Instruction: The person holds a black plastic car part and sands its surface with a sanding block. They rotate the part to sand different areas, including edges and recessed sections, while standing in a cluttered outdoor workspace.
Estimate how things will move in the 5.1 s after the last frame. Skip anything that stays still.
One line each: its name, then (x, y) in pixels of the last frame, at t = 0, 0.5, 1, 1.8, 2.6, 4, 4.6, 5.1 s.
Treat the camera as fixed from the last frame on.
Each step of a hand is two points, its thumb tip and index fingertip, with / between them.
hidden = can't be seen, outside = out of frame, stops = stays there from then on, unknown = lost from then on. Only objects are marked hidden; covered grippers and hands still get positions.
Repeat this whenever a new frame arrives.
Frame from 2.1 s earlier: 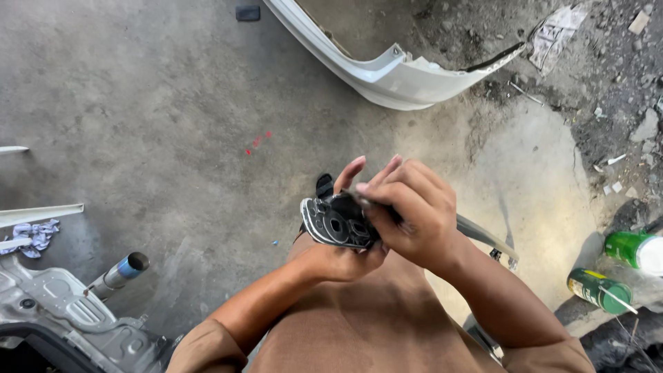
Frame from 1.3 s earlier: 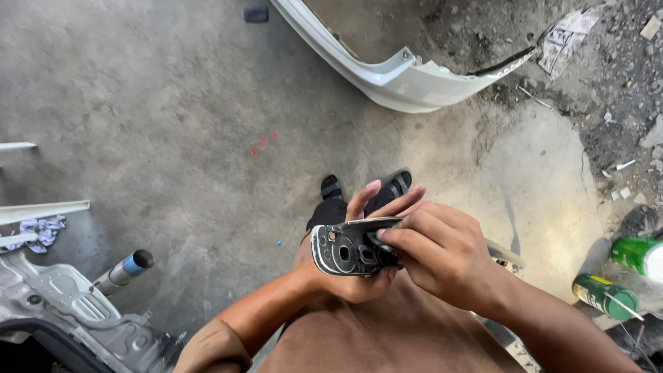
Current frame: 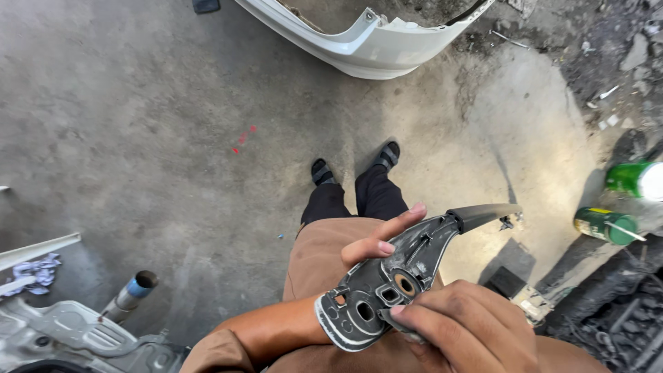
long black car part with holed mounting end: (430, 238) (437, 251) (463, 340) outside outside outside outside outside
dark folded sanding pad: (402, 323) (438, 339) outside outside outside outside outside outside
left hand: (411, 287)/(384, 246) (451, 300)/(408, 262) outside/(418, 337) outside outside outside outside outside
right hand: (395, 318)/(404, 302) (431, 325)/(432, 311) outside outside outside outside outside outside

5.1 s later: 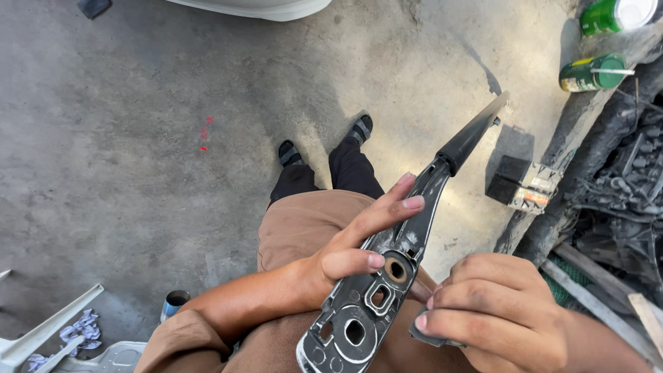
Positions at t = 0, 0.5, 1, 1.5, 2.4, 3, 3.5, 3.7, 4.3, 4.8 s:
long black car part with holed mounting end: (429, 189) (439, 191) (445, 187) (449, 186) (455, 182) (501, 192) (490, 203) (496, 221) (516, 241) (480, 338)
dark folded sanding pad: (432, 335) (413, 343) (414, 342) (411, 348) (422, 347) outside (551, 347) outside (488, 251) (484, 349)
left hand: (404, 290)/(380, 262) (408, 286)/(390, 262) (410, 281)/(401, 265) (414, 286)/(402, 268) (434, 301)/(420, 264) (484, 323)/(501, 307) (470, 322)/(417, 277) (453, 345)/(417, 302) (462, 309)/(435, 291) outside
right hand: (434, 331)/(417, 311) (423, 337)/(412, 323) (420, 339)/(412, 326) (425, 337)/(414, 324) (438, 322)/(421, 324) outside/(488, 363) (512, 343)/(541, 300) outside/(542, 339) (522, 213)/(508, 200) (475, 348)/(466, 321)

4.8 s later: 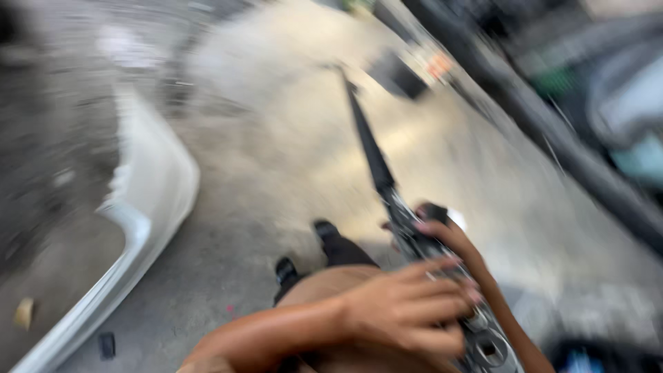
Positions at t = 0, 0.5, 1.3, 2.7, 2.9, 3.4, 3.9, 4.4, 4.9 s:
long black car part with holed mounting end: (402, 220) (357, 284) (383, 302) (373, 317) (375, 316) (383, 320) stops
dark folded sanding pad: (434, 213) (391, 289) outside outside outside outside outside outside outside
left hand: (459, 319)/(443, 331) (358, 249)/(379, 257) (390, 278)/(387, 298) (384, 351)/(402, 362) (389, 352)/(407, 361) (403, 356)/(416, 365) stops
right hand: (423, 223)/(412, 214) (374, 297)/(377, 277) outside outside outside outside outside outside outside

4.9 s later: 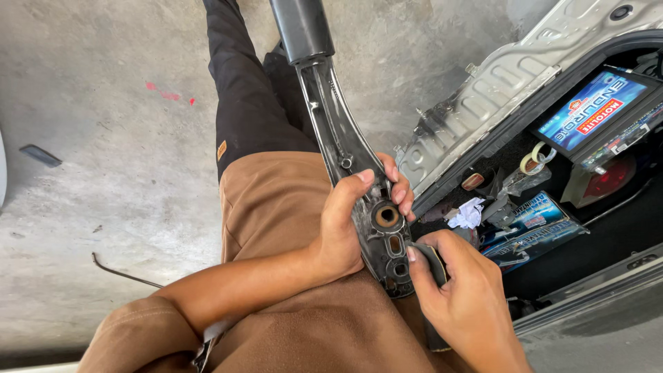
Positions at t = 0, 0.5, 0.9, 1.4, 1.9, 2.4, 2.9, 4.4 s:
long black car part with holed mounting end: (326, 108) (320, 111) (310, 111) (309, 104) (294, 102) (277, 99) (315, 94) (365, 98)
dark folded sanding pad: (433, 264) (426, 271) (412, 258) (412, 254) (477, 313) (462, 295) (467, 294) (465, 260)
left hand: (367, 174)/(389, 178) (359, 176)/(385, 179) (348, 176)/(379, 183) (348, 167)/(379, 174) (326, 166)/(368, 184) (293, 164)/(351, 189) (352, 166)/(403, 180) (403, 165)/(433, 173)
right hand: (409, 252)/(422, 247) (405, 255)/(417, 249) (398, 255)/(410, 253) (399, 252)/(410, 251) (467, 277)/(472, 273) (463, 271)/(467, 268) (442, 270)/(454, 259) (457, 252)/(459, 244)

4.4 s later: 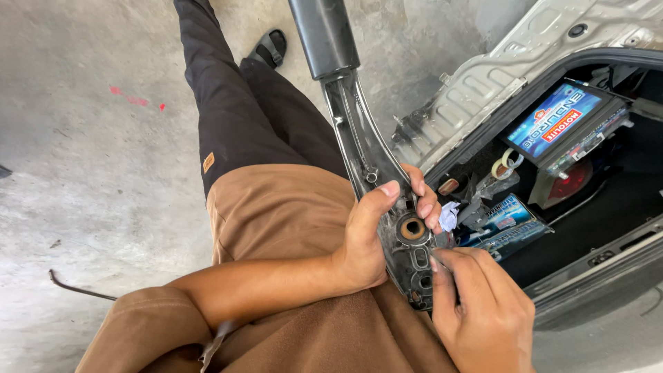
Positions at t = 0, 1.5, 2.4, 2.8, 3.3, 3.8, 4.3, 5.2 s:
long black car part with holed mounting end: (350, 120) (313, 121) (309, 126) (306, 125) (300, 129) (299, 128) (295, 129) (286, 128)
dark folded sanding pad: (448, 275) (427, 251) (418, 233) (411, 218) (412, 227) (409, 237) (410, 246) (406, 256)
left hand: (389, 186)/(416, 192) (325, 170)/(381, 184) (320, 173)/(377, 185) (319, 173)/(376, 187) (312, 175)/(367, 189) (310, 178)/(367, 191) (308, 177)/(360, 188) (299, 173)/(357, 188)
right hand: (440, 267)/(442, 259) (404, 229)/(408, 221) (395, 214)/(397, 204) (393, 212)/(398, 205) (390, 216)/(396, 208) (386, 220)/(391, 211) (385, 229)/(390, 218) (384, 236)/(387, 231)

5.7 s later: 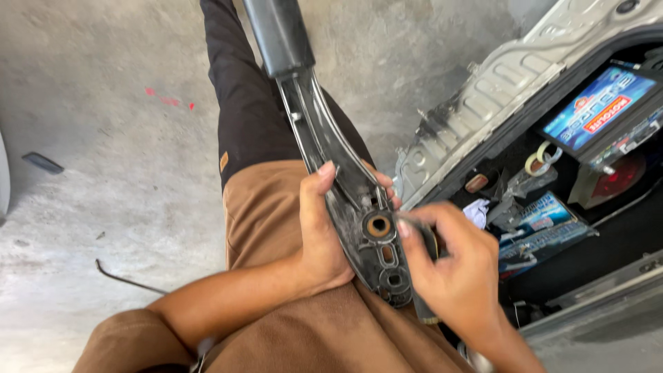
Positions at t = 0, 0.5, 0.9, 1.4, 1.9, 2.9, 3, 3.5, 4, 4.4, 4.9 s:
long black car part with holed mounting end: (309, 116) (320, 115) (333, 115) (339, 111) (342, 113) (339, 116) (337, 116) (341, 115) (348, 119) stops
dark folded sanding pad: (425, 238) (433, 240) (434, 254) (421, 244) (428, 234) (429, 243) (430, 254) (415, 254) (427, 261) (424, 250) (424, 236)
left hand: (324, 165)/(377, 178) (338, 166)/(383, 177) (350, 163)/(392, 180) (357, 159)/(392, 175) (361, 162)/(393, 177) (357, 163)/(393, 180) (356, 164)/(391, 179) (359, 165)/(392, 177) (366, 169)/(399, 182) (366, 172)/(400, 187) (365, 166)/(401, 180)
right hand: (405, 228)/(410, 223) (411, 227)/(417, 221) (410, 233)/(415, 225) (399, 232)/(399, 220) (408, 227)/(413, 218) (412, 238)/(414, 227) (412, 242)/(412, 230) (411, 250)/(410, 234) (418, 250)/(418, 237) (416, 249)/(419, 237) (416, 238)/(418, 228)

